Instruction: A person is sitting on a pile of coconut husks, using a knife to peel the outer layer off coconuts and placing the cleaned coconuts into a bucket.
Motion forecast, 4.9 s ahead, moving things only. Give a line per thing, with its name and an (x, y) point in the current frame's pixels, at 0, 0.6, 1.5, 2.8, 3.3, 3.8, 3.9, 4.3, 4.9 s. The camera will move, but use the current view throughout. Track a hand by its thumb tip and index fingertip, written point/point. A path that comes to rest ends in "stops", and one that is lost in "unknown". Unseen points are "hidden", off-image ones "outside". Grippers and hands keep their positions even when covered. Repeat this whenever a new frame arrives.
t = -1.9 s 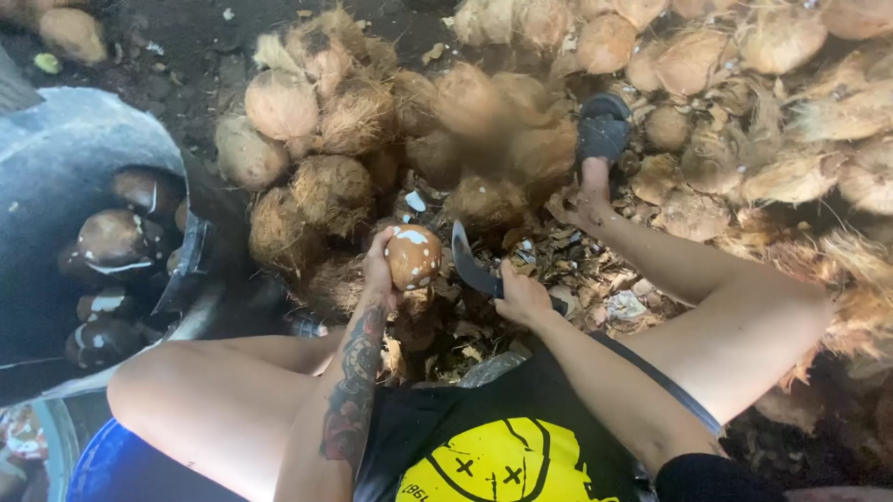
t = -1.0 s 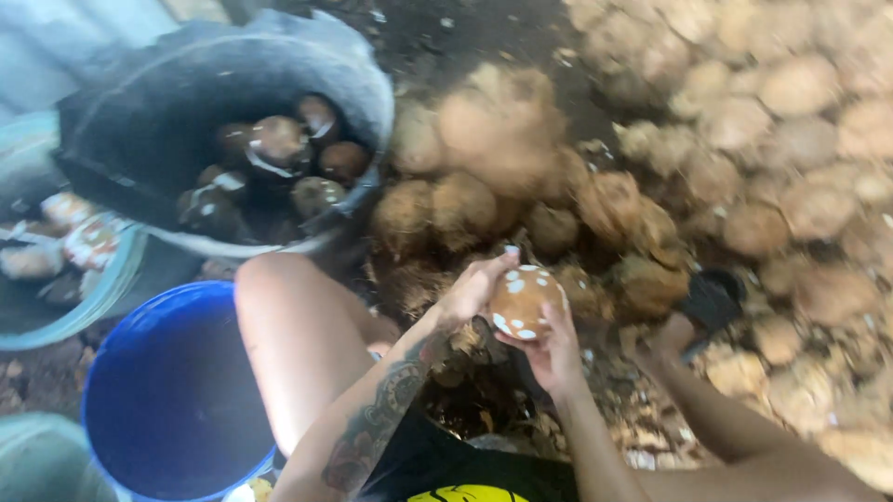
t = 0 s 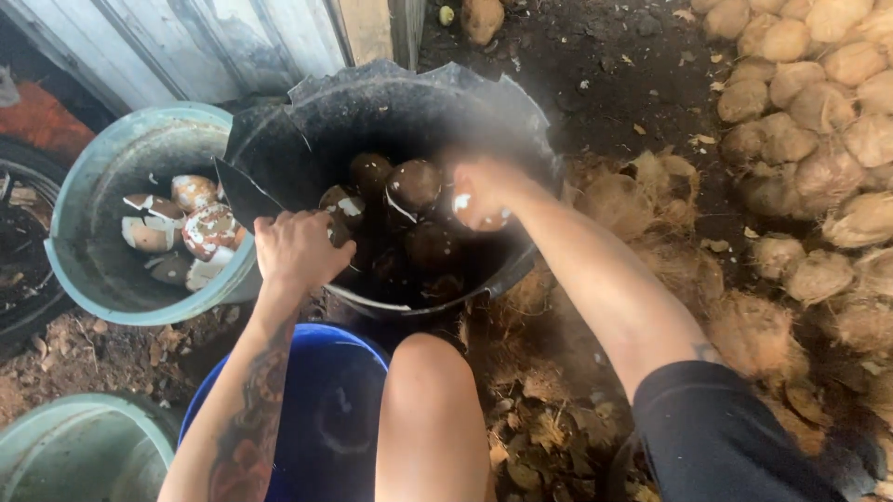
peeled coconut with white patches: (479, 202) (472, 232) (474, 219) stops
hairy brown coconut: (705, 435) (705, 435) (705, 435) (705, 435) (705, 435) (690, 418) (692, 420) (678, 420) (847, 452)
left hand: (351, 246)/(327, 231) (354, 244)/(328, 233) (396, 214)/(389, 202) (614, 333)/(618, 305) (604, 347)/(603, 315) (608, 355)/(609, 322) (621, 360)/(622, 327) (609, 372)/(610, 338) (699, 359)/(700, 321)
right hand: (472, 232)/(456, 189) (495, 258)/(454, 224) (742, 332)/(717, 319) (704, 496)/(705, 488) (659, 461)/(683, 406) (717, 422)/(721, 406) (704, 414)/(718, 388) (684, 447)/(686, 431) (892, 456)/outside

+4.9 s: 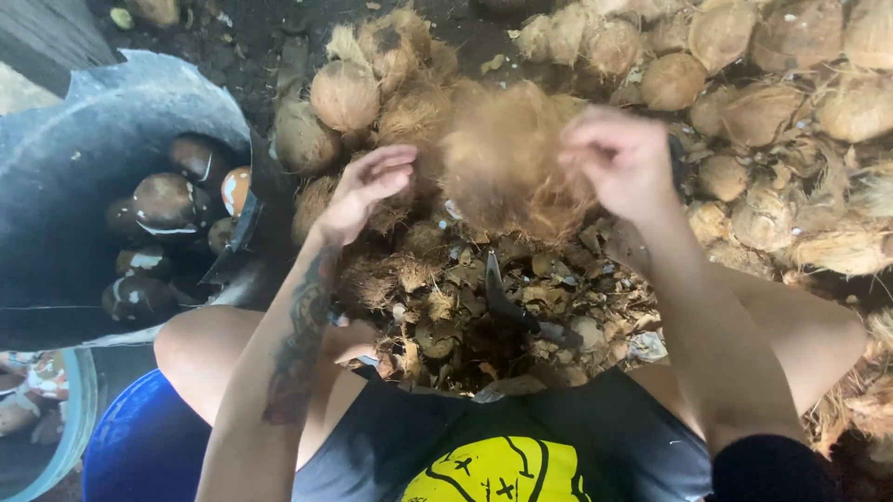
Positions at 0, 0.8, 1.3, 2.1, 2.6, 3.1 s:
curved knife with black handle: (511, 310) (509, 313) (516, 314) (520, 315) (519, 275) (524, 288)
hairy brown coconut: (505, 170) (428, 223) (450, 249) (456, 286) (466, 247) (464, 258)
left hand: (412, 176)/(415, 145) (345, 223)/(376, 196) (380, 249)/(398, 238) (428, 242)/(438, 252) (438, 228)/(455, 222) (419, 243)/(437, 237)
right hand: (566, 148)/(564, 162) (531, 338)/(535, 310) (531, 343)/(533, 314) (529, 349)/(530, 353) (494, 319)/(492, 327) (525, 329)/(536, 345)

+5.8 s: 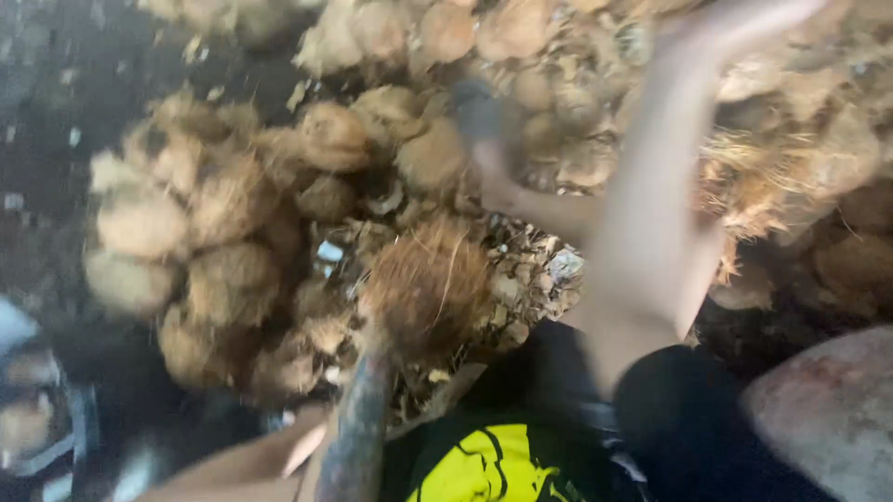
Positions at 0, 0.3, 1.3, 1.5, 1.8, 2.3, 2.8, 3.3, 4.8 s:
curved knife with black handle: hidden hidden (411, 352) (418, 326) (423, 307) (390, 263) (412, 327) (418, 324) (411, 283)
hairy brown coconut: (426, 286) (384, 261) (352, 300) (354, 320) (324, 321) (336, 328) (356, 322) (358, 329) (356, 342)
left hand: (444, 265)/(457, 193) (449, 227)/(457, 174) (260, 314)/(292, 286) (307, 324)/(348, 304) (258, 324)/(310, 301) (287, 332)/(319, 311) (309, 328)/(329, 318) (316, 319)/(332, 311) (314, 336)/(326, 327)
right hand: (664, 38)/(660, 26) (801, 32)/outside (370, 260)/(324, 188) (369, 232)/(364, 204) (438, 345)/(453, 319) (399, 319)/(401, 319) (434, 364)/(443, 371) (445, 351)/(450, 348) (434, 341)/(445, 355)

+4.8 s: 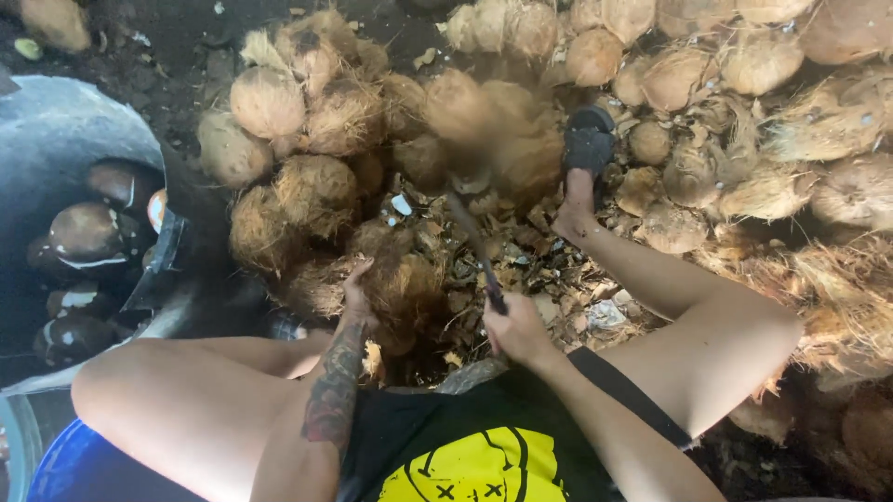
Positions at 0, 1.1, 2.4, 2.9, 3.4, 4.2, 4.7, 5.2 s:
curved knife with black handle: (483, 258) hidden hidden hidden hidden hidden (477, 292) (469, 277)
hairy brown coconut: (403, 286) (436, 298) (454, 270) (483, 280) (465, 261) (448, 211) (395, 249) (378, 251)
tuft of coconut husk fiber: hidden hidden (491, 190) (521, 172) outside hidden hidden hidden
left hand: (373, 262)/(384, 260) (444, 274)/(447, 246) (403, 259)/(443, 226) (474, 231)/(487, 221) (445, 225)/(464, 222) (396, 192)/(429, 170) (344, 225)/(385, 222) (332, 239)/(363, 236)
right hand: (484, 317)/(488, 333) (437, 241)/(447, 232) (556, 137)/(520, 168) (585, 142)/(597, 142) outside (469, 260)/(482, 217) (477, 230)/(478, 229) (485, 319)/(493, 298)

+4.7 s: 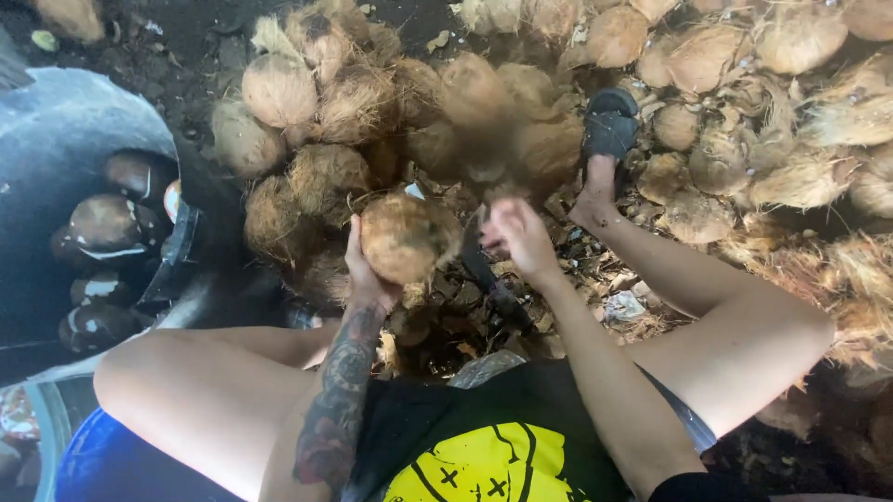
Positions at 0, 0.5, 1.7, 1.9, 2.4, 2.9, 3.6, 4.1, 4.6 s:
curved knife with black handle: (488, 282) (481, 266) (685, 395) (470, 278) (525, 235) (497, 262) stops
hairy brown coconut: (405, 238) (387, 241) (397, 252) (404, 247) (412, 237) (447, 277) (430, 275) (430, 263) (412, 262)
left hand: (353, 216)/(394, 211) (341, 229)/(372, 226) (356, 235)/(382, 229) (361, 229)/(386, 224) (393, 199)/(404, 199) (404, 233)/(427, 241) (414, 220)/(433, 231) (420, 194)/(443, 205) (394, 220)/(416, 219)
right hand: (489, 219)/(490, 217) (497, 308)/(505, 287) (511, 330)/(507, 332) (485, 336)/(495, 339) (515, 281)/(518, 275) (503, 266)/(507, 271) (518, 182)/(459, 228) (411, 196)/(422, 226) (503, 124)/(455, 212)

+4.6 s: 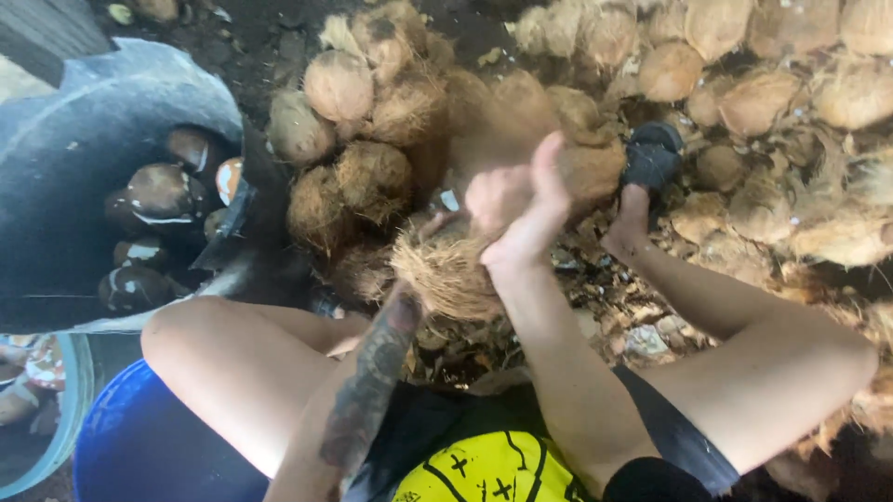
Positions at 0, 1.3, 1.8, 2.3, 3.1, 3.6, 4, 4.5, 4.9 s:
curved knife with black handle: (528, 281) (528, 281) (528, 281) (528, 281) (528, 281) (528, 281) (528, 281) (520, 283) (537, 258)
hairy brown coconut: (453, 269) (506, 290) (508, 288) (529, 276) (550, 291) (482, 270) (437, 264) (441, 256) (445, 249)
tuft of coconut husk fiber: hidden hidden (566, 258) (593, 190) outside outside hidden hidden hidden
left hand: (435, 228)/(454, 229) (491, 234)/(504, 242) (516, 261)/(534, 256) (507, 249)/(534, 230) (514, 270)/(551, 261) (459, 289)/(468, 264) (413, 224)/(442, 237) (406, 222)/(433, 215) (413, 224)/(438, 223)
right hand: (572, 145)/(512, 224) (477, 326)/(487, 283) (603, 190)/(573, 273) (705, 94)/(661, 167) outside outside outside (517, 328)/(531, 298) (520, 283)/(527, 292)

